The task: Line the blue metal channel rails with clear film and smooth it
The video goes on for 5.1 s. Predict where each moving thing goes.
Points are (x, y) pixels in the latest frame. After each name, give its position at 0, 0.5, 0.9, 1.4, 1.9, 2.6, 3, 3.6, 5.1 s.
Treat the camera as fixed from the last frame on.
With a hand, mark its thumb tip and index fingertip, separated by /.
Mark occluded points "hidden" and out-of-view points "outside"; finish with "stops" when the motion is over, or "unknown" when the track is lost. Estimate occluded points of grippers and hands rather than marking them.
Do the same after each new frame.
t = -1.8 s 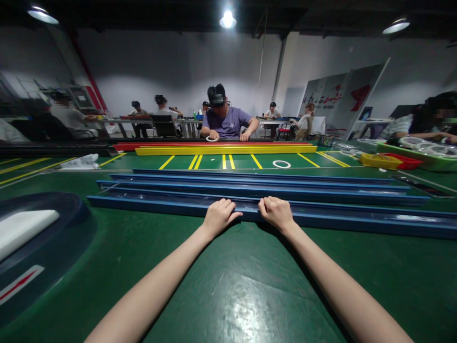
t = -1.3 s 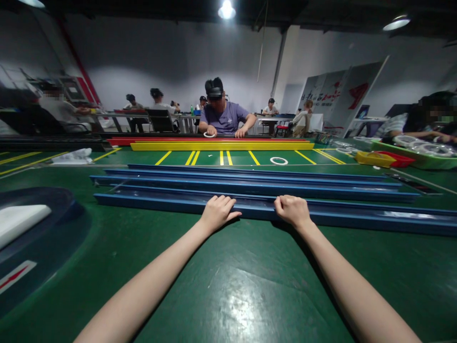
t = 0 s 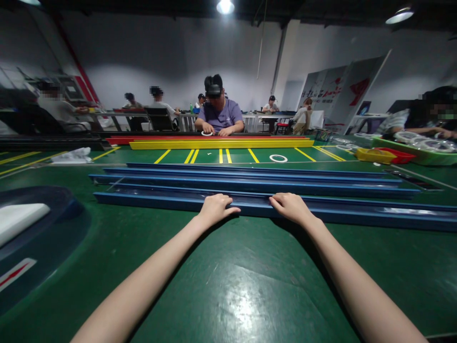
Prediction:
blue metal channel rail: (274, 206) (274, 205) (273, 206) (273, 206) (282, 207) stops
left hand: (240, 210)/(229, 208) (240, 211)/(228, 207) (241, 211)/(229, 206) (240, 212)/(231, 204) (240, 211)/(234, 203) (241, 213)/(229, 209) (241, 212)/(229, 210) (242, 211)/(238, 202) (243, 211)/(240, 201)
right hand: (271, 199)/(274, 207) (258, 195)/(263, 203) (250, 196)/(255, 203) (251, 196)/(255, 202) (267, 198)/(271, 205) (270, 199)/(275, 207) (267, 200)/(271, 207) (261, 205)/(259, 205) (256, 208)/(255, 204)

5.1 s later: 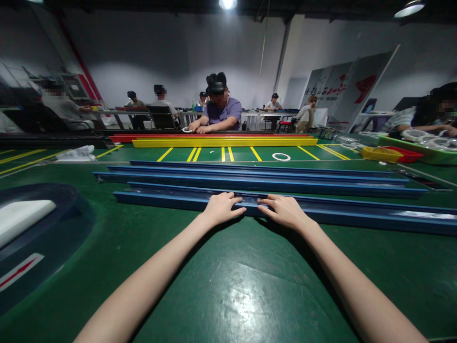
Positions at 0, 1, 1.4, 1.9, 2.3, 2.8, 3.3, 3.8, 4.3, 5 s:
blue metal channel rail: (288, 209) (288, 208) (288, 209) (288, 208) (288, 208) (292, 208) (302, 210) stops
left hand: (245, 210)/(242, 200) (245, 210)/(241, 201) (244, 209)/(235, 205) (244, 209)/(234, 206) (245, 209)/(234, 206) (244, 208)/(240, 202) (244, 209)/(234, 204) (244, 210)/(232, 208) stops
right hand: (260, 207)/(258, 203) (254, 196)/(259, 201) (252, 195)/(257, 203) (253, 195)/(257, 202) (254, 194)/(258, 201) (262, 193)/(266, 202) (283, 194)/(287, 204) (282, 195)/(286, 204) stops

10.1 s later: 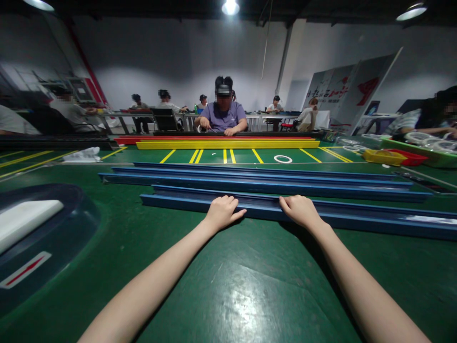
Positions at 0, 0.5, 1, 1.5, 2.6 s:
blue metal channel rail: (303, 212) (304, 213) (306, 213) (308, 216) (283, 217)
left hand: (245, 211)/(234, 209) (244, 211)/(236, 206) (240, 210)/(236, 207) (246, 213)/(240, 212) (205, 200)/(204, 208)
right hand: (280, 198)/(285, 209) (278, 198)/(283, 209) (257, 212)/(259, 211) (266, 215)/(269, 217) (241, 216)/(248, 219)

